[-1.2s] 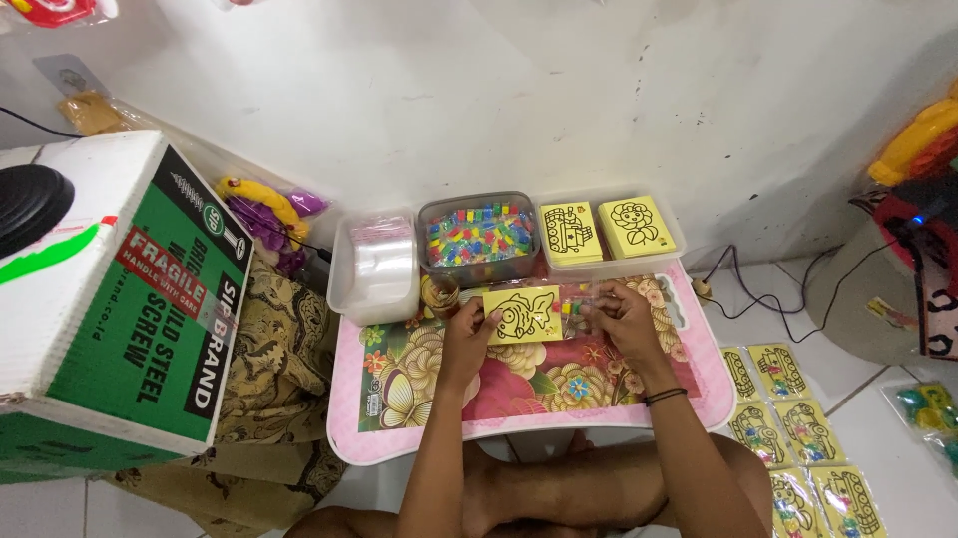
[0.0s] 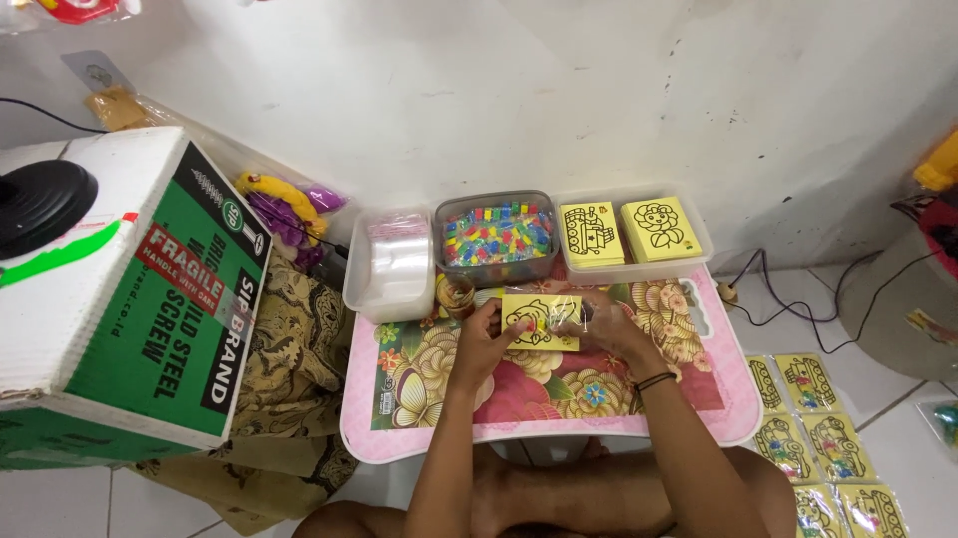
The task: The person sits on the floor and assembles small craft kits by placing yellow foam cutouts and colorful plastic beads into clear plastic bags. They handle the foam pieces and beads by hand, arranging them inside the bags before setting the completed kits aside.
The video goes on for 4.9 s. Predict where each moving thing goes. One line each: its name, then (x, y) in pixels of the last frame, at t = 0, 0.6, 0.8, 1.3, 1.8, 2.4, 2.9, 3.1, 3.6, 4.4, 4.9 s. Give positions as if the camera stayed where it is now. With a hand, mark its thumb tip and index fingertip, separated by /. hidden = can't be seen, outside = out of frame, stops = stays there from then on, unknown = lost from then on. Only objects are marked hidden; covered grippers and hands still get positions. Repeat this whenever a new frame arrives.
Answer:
right hand: (569, 336)/(566, 306) (560, 322)/(566, 314) (557, 326)/(564, 317) (554, 331)/(564, 322) (562, 341)/(561, 312) (561, 342)/(560, 307) (548, 341)/(553, 313) (551, 341)/(556, 316) (551, 324)/(557, 309) (621, 280)/(600, 286) (605, 271)/(586, 271)

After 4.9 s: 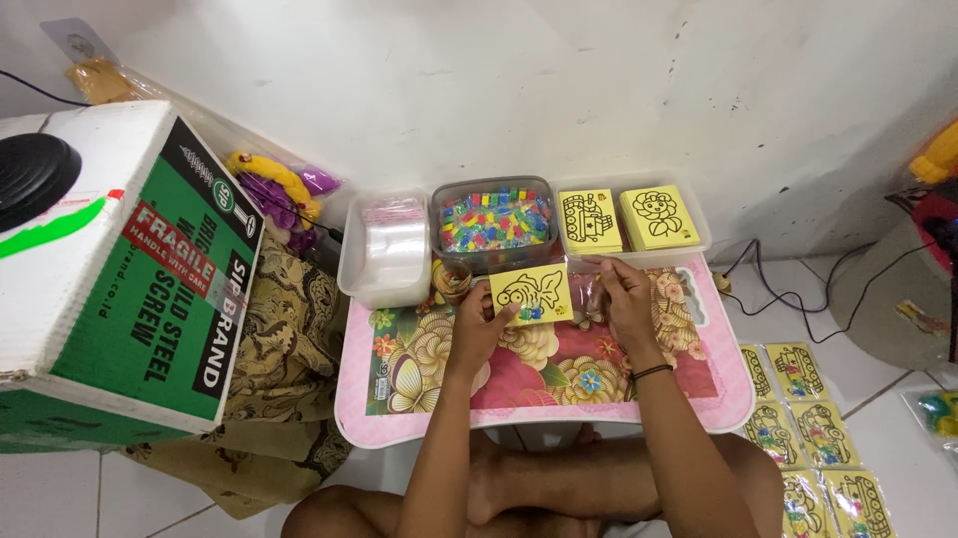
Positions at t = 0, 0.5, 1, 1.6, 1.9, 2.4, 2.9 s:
yellow foam card with fish drawing: (530, 294) (529, 294) (529, 296) (549, 283) (547, 289) (547, 288) (554, 285)
clear plastic bag with colorful beads: (554, 293) (553, 291) (559, 290) (577, 287) (578, 292) stops
left hand: (518, 304)/(513, 292) (516, 301)/(512, 290) (515, 304)/(510, 294) (500, 299)/(499, 294) (499, 305)/(498, 300) (497, 306)/(498, 300) (502, 314)/(511, 305)
right hand: (605, 260)/(586, 259) (608, 262)/(588, 256) (633, 258)/(622, 248) (456, 310)/(448, 291) (442, 315)/(455, 286) (444, 309)/(445, 285) (453, 297)/(452, 293)

